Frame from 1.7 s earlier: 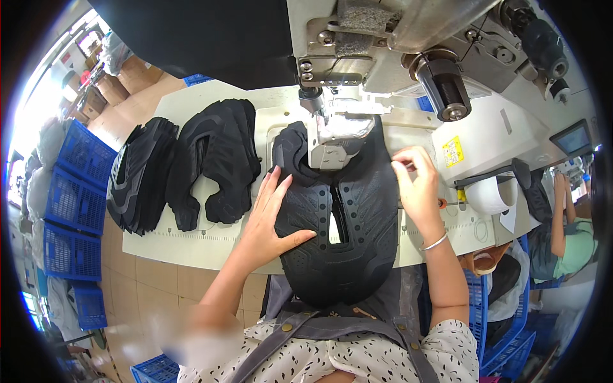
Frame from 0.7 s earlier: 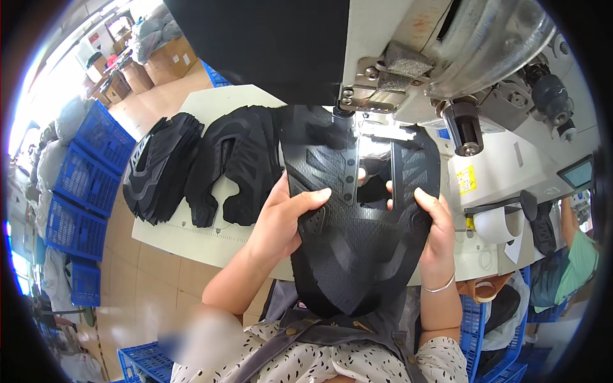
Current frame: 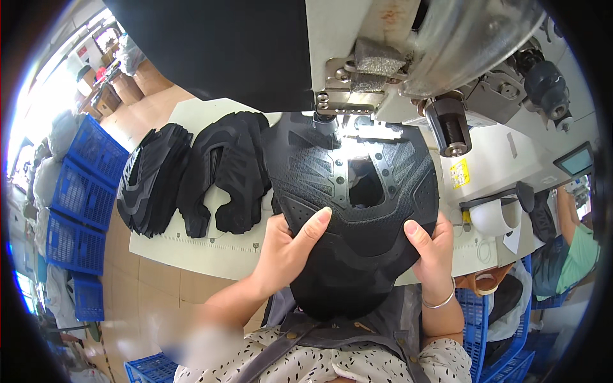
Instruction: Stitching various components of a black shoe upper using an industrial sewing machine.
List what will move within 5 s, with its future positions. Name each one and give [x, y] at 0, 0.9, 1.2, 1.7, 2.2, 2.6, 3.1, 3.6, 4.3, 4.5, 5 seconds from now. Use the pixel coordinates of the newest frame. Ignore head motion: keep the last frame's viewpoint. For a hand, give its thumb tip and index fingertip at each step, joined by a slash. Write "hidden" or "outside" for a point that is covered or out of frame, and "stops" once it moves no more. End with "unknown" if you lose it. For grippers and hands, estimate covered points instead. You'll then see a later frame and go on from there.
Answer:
black shoe upper: [354, 206] [361, 169] [358, 169] [352, 175] [347, 176] [358, 175] [353, 176] [344, 185] [342, 187] [344, 177] [348, 150]
left hand: [323, 209]/[334, 211] [318, 140]/[327, 139] [316, 166]/[324, 173] [348, 196]/[356, 200] [331, 171]/[336, 187] [330, 162]/[332, 179] [321, 145]/[322, 154] [347, 207]/[352, 212] [303, 215]/[305, 213] [299, 193]/[302, 194] [296, 151]/[295, 154]
right hand: [411, 221]/[408, 199] [393, 180]/[388, 175] [382, 193]/[374, 199] [346, 231]/[338, 241] [419, 170]/[418, 148] [422, 165]/[422, 142] [416, 174]/[417, 148] [394, 215]/[401, 187] [411, 226]/[418, 199] [420, 209]/[424, 189] [418, 168]/[416, 155]

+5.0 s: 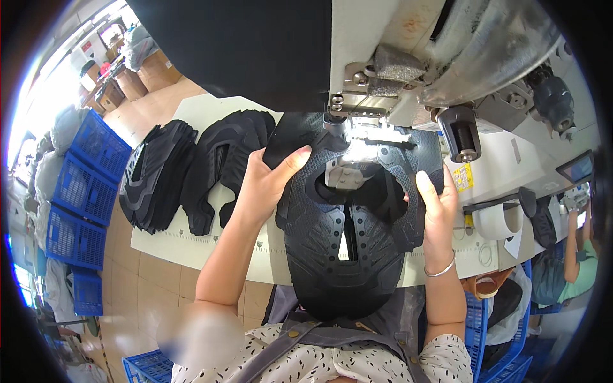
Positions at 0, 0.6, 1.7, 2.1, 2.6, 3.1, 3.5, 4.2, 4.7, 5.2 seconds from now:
black shoe upper: [354, 151] [238, 141] [236, 169] stops
black shoe upper: [345, 245] [345, 245] [349, 246] [353, 249] [347, 252] [331, 261] [354, 223] [363, 207] [367, 194] [367, 178]
left hand: [303, 152]/[301, 154] [233, 117]/[233, 99] [319, 230]/[298, 181] [305, 236]/[286, 222] [312, 248]/[291, 237] [322, 225]/[341, 201] [328, 187]/[347, 169] [325, 198]/[332, 214] [324, 171]/[316, 198] [324, 137]/[335, 135]
right hand: [423, 171]/[420, 158] [404, 127]/[395, 123] [412, 189]/[415, 186] [397, 228]/[408, 204] [395, 240]/[402, 225] [410, 214]/[399, 199] [417, 196]/[406, 177] [416, 211]/[413, 185] [411, 187]/[410, 165] [407, 166]/[405, 151]

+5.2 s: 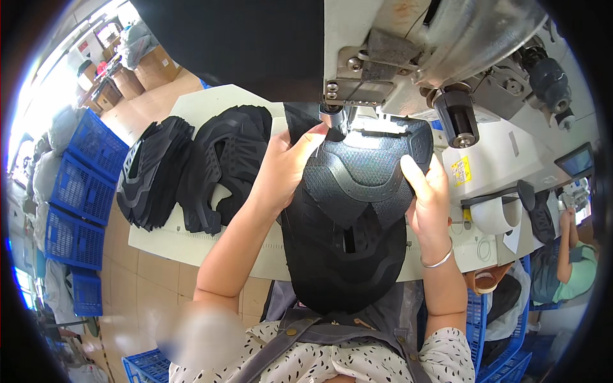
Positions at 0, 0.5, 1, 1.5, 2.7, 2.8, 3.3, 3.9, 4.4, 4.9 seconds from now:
black shoe upper: [364, 163] [361, 164] [357, 166] [349, 174] [369, 171] [368, 172] [363, 179] [351, 192] [354, 173] [352, 145]
left hand: [321, 129]/[332, 128] [323, 155]/[335, 165] [343, 212]/[347, 201] [334, 171]/[341, 177] [332, 150]/[332, 162] [331, 148]/[332, 158] [334, 162]/[342, 179] [315, 207]/[328, 205] [301, 183]/[302, 183] [297, 143]/[274, 150]
right hand: [406, 158]/[403, 144] [401, 169]/[396, 157] [382, 193]/[375, 194] [386, 252]/[382, 248] [422, 159]/[421, 138] [421, 160]/[420, 139] [417, 181]/[421, 159] [411, 197]/[412, 175] [420, 205]/[422, 183] [416, 165]/[417, 151]

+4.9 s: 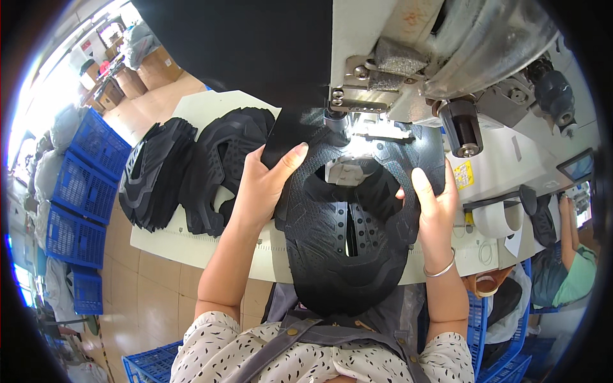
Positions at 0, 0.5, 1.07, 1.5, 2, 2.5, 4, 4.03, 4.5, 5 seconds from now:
black shoe upper: [356, 148] [271, 147] [233, 171] stops
black shoe upper: [349, 241] [349, 241] [349, 241] [349, 241] [349, 240] [352, 248] [366, 191] [366, 188] [371, 169] [369, 169]
left hand: [301, 147]/[277, 153] [267, 99]/[265, 87] [195, 177]/[185, 158] [321, 248]/[303, 187] [327, 252]/[310, 191] [308, 224]/[336, 218] [325, 182]/[316, 212] [326, 179]/[317, 209] [328, 132]/[337, 131] [325, 152]/[336, 152]
right hand: [419, 169]/[420, 155] [417, 131]/[408, 122] [397, 203]/[405, 182] [405, 203]/[415, 180] [391, 218]/[400, 207] [410, 190]/[400, 182] [415, 197]/[416, 170] [415, 194]/[416, 169] [412, 158]/[409, 141] [405, 173]/[402, 168]

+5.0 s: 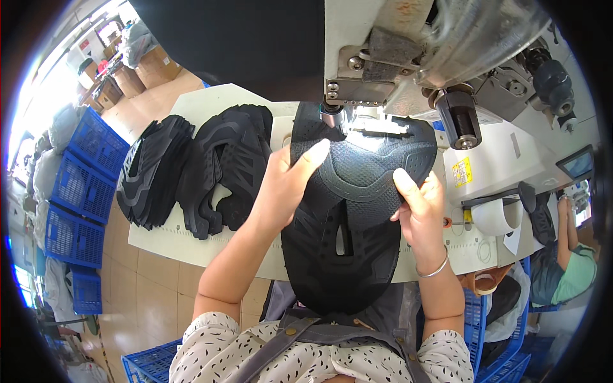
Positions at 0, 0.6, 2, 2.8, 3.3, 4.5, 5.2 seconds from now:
black shoe upper: [364, 165] [354, 169] [359, 174] [357, 179] [349, 193] [352, 145] [230, 161]
left hand: [321, 149]/[332, 149] [344, 204]/[351, 212] [330, 139]/[332, 133] [332, 170]/[336, 197] [335, 208]/[347, 209] [290, 137]/[292, 143] [194, 176]/[191, 159]
right hand: [402, 170]/[399, 164] [366, 205]/[355, 219] [421, 165]/[423, 142] [414, 188]/[420, 159] [429, 198]/[439, 176] [421, 160]/[416, 151] [400, 195]/[404, 184]

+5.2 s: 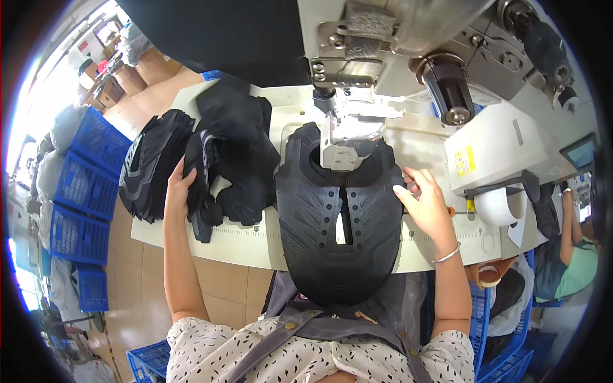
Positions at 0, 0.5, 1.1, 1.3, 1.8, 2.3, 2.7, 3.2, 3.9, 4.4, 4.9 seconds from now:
black shoe upper: [340, 228] [339, 229] [342, 229] [342, 230] [342, 231] [349, 247] [356, 201] [354, 195] [361, 175] [363, 152] [362, 151]
left hand: [194, 169]/[192, 153] [202, 167]/[182, 141] [309, 236]/[290, 195] [310, 236]/[293, 196] [309, 235]/[294, 198] [302, 222]/[323, 224] [318, 173]/[340, 159] [322, 168]/[343, 159] [325, 165]/[325, 187] [319, 121]/[326, 119] [321, 143]/[326, 143]
right hand: [401, 185]/[405, 173] [406, 175]/[408, 169] [385, 218]/[405, 185] [389, 215]/[402, 188] [378, 223]/[400, 194] [404, 195]/[393, 182] [422, 172]/[411, 155] [412, 184]/[407, 163] [413, 169]/[412, 153] [408, 135]/[405, 128] [400, 156]/[397, 152]

